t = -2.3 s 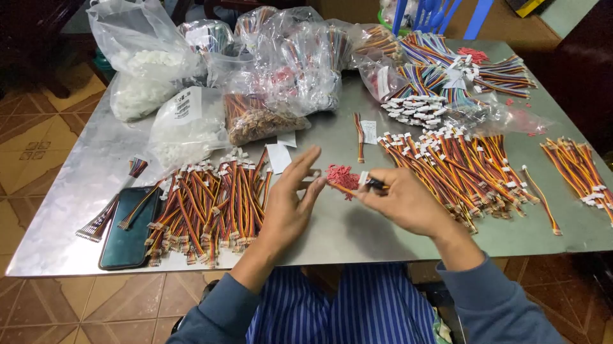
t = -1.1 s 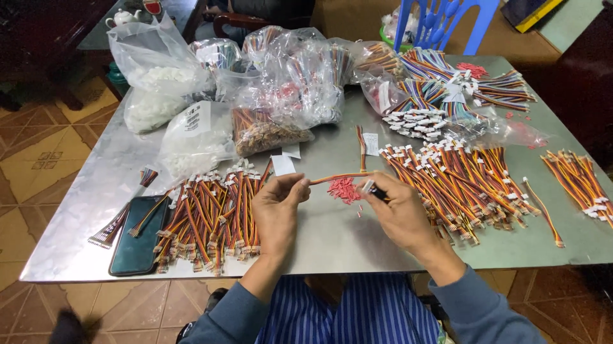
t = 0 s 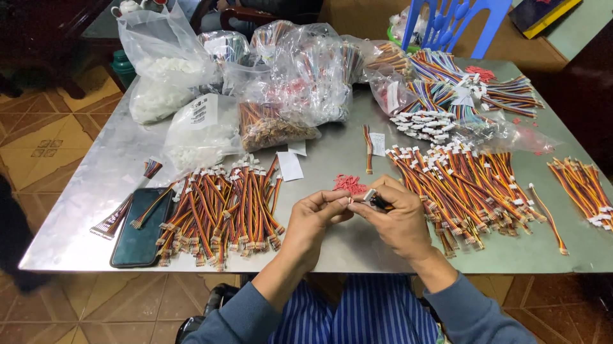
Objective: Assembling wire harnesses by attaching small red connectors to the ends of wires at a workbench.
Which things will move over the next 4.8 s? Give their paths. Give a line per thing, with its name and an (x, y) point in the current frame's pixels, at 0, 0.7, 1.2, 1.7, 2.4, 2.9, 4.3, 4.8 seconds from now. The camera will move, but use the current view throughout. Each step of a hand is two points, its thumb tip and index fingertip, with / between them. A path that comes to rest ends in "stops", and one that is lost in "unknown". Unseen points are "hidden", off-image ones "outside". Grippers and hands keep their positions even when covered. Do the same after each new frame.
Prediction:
black tool with white connector tip: (374, 198) (355, 200) (355, 203) (357, 202) (335, 218) (335, 222) (345, 218) (447, 178)
orange-red wire harness: (352, 198) (348, 197) (372, 188) (372, 189) (295, 205) (295, 210) hidden hidden
left hand: (349, 200)/(350, 192) (341, 197)/(341, 190) (351, 203)/(352, 195) (346, 202)/(347, 193) (274, 178)/(279, 166) (177, 210)/(151, 180) (331, 195)/(329, 188) (347, 211)/(325, 219)
right hand: (350, 205)/(355, 198) (356, 202)/(367, 218) (356, 204)/(368, 221) (356, 204)/(365, 216) (316, 226)/(325, 217) (320, 232)/(324, 224) (333, 225)/(334, 230) (432, 187)/(449, 181)

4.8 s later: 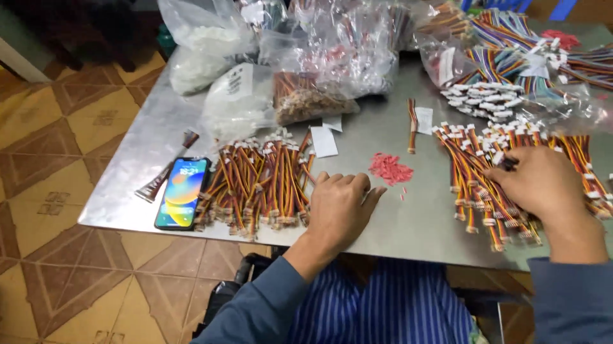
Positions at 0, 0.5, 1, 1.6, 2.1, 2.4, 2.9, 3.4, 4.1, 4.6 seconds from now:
black tool with white connector tip: (505, 161) (533, 140) (430, 175) (426, 184) (411, 193) (429, 180) (410, 194) (443, 172) (409, 192) (403, 195)
orange-red wire harness: hidden hidden (399, 177) (371, 130) (381, 150) (381, 158) (383, 152) (401, 156) (392, 187) (385, 188)
left hand: (384, 190)/(359, 197) (372, 179)/(365, 178) (382, 179)/(389, 173) (345, 155)/(353, 145) (348, 158)/(347, 151) (347, 157)/(343, 149) (347, 154)/(342, 147) (362, 168)/(359, 160) (386, 185)/(385, 176) (385, 184)/(386, 174)
right hand: (485, 170)/(506, 165) (514, 144)/(532, 148) (419, 181)/(425, 188) (413, 197)/(411, 190) (422, 198)/(412, 191) (423, 187)/(423, 188) (417, 201)/(412, 191) (418, 171)/(410, 168) (390, 187)/(388, 184) (386, 187)/(382, 180)

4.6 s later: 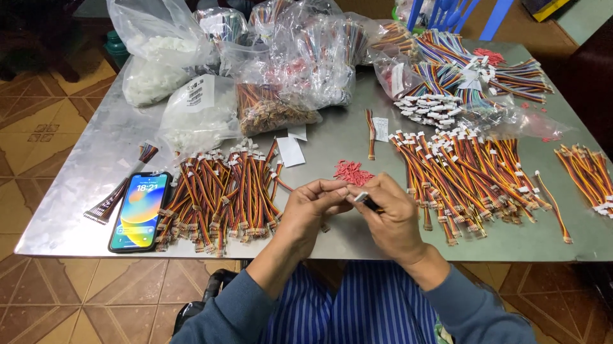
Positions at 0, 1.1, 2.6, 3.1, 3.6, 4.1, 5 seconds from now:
black tool with white connector tip: (366, 201) (356, 193) (443, 160) (448, 161) (457, 159) (389, 180) (379, 189)
orange-red wire harness: (349, 195) (384, 182) (311, 202) (308, 235) stops
orange-red wire harness: hidden hidden hidden hidden hidden (353, 181) (338, 152)
left hand: (349, 191)/(349, 182) (352, 194)/(353, 185) (276, 178)/(289, 163) (302, 200)/(296, 200) (336, 193)/(331, 195) (336, 176)/(337, 169) (301, 163)/(299, 153)
right hand: (349, 194)/(346, 188) (359, 196)/(365, 210) (435, 162)/(442, 172) (441, 169)/(450, 163) (441, 166)/(462, 155) (378, 188)/(391, 198) (375, 199)/(368, 182)

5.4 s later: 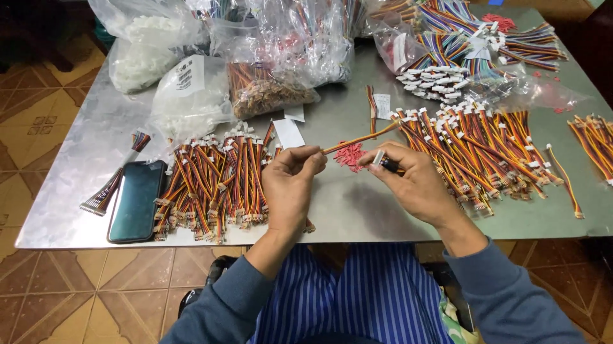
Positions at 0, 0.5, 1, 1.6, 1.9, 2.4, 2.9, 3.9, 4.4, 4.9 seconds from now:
black tool with white connector tip: (385, 161) (382, 161) (370, 173) (366, 179) (365, 168) (359, 171) (379, 168) (443, 136) (413, 156) (386, 150)
orange-red wire harness: (358, 140) (352, 157) (354, 166) (348, 168) (348, 166) (355, 170) (354, 170) (300, 222) hidden hidden
orange-red wire harness: hidden hidden hidden hidden hidden hidden hidden hidden (385, 165) (372, 176)
left hand: (321, 155)/(319, 148) (332, 163)/(331, 155) (343, 168)/(343, 161) (346, 168)/(348, 161) (340, 165)/(340, 158) (352, 171)/(354, 160) (340, 166)/(342, 157) (307, 198)/(307, 143) (350, 170)/(353, 142) (340, 178)/(345, 174)
right hand: (368, 166)/(358, 162) (353, 167)/(351, 157) (352, 168)/(351, 163) (346, 173)/(343, 168) (362, 172)/(365, 183) (359, 173)/(370, 190) (367, 176)/(386, 183) (436, 144)/(441, 148) (416, 167)/(402, 159) (382, 156)/(380, 155)

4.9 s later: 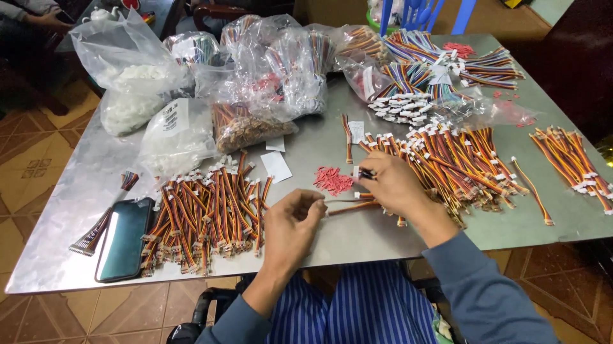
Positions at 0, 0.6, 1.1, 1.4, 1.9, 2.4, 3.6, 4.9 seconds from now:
black tool with white connector tip: (363, 173) (385, 166) (396, 155) (381, 163) (340, 197) (337, 202) (344, 191) (363, 184)
orange-red wire harness: (349, 200) (353, 196) (327, 162) (328, 171) (328, 195) (325, 197) (326, 190) hidden
left hand: (319, 203)/(324, 199) (315, 195)/(318, 192) (295, 185)/(293, 176) (300, 186)/(299, 178) (321, 194)/(320, 186) (322, 195)/(322, 188) (316, 190)/(316, 180) (334, 203)/(333, 187)
right hand: (360, 179)/(358, 179) (380, 172)/(377, 165) (379, 162)/(373, 153) (356, 178)/(357, 163) (328, 196)/(323, 193) (321, 199)/(318, 198) (337, 200)/(349, 205) (360, 200)/(353, 191)

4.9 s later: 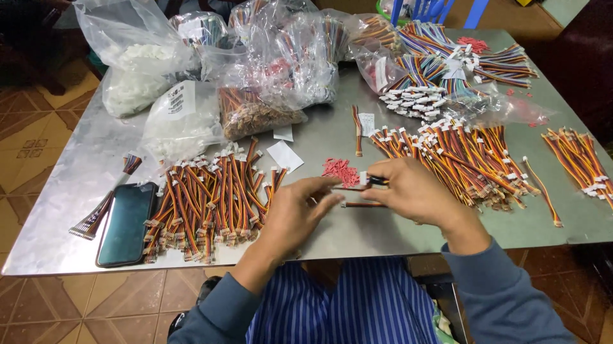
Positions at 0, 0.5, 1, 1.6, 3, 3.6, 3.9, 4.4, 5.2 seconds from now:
black tool with white connector tip: (372, 179) (347, 184) (365, 170) (353, 183) (338, 188) (359, 178) (350, 187) (370, 185) (369, 173)
orange-red wire harness: (350, 188) (314, 144) (320, 160) (333, 181) (364, 179) (334, 179) (316, 185) (294, 241) hidden
orange-red wire harness: (364, 204) (364, 204) (364, 204) (364, 204) (364, 204) (364, 204) (358, 201) (353, 198) (362, 205)
left hand: (342, 197)/(341, 181) (281, 158)/(285, 149) (291, 168)/(292, 160) (323, 182)/(322, 175) (332, 187)/(332, 179) (318, 177)/(320, 168) (296, 172)/(298, 161) (316, 209)/(290, 153) (333, 207)/(331, 205)
right hand: (367, 195)/(361, 186) (343, 193)/(346, 193) (349, 185)/(352, 175) (337, 185)/(333, 176) (340, 192)/(353, 206) (351, 186)/(366, 190) (335, 205)/(344, 202) (364, 201)/(369, 198) (366, 181)/(366, 177)

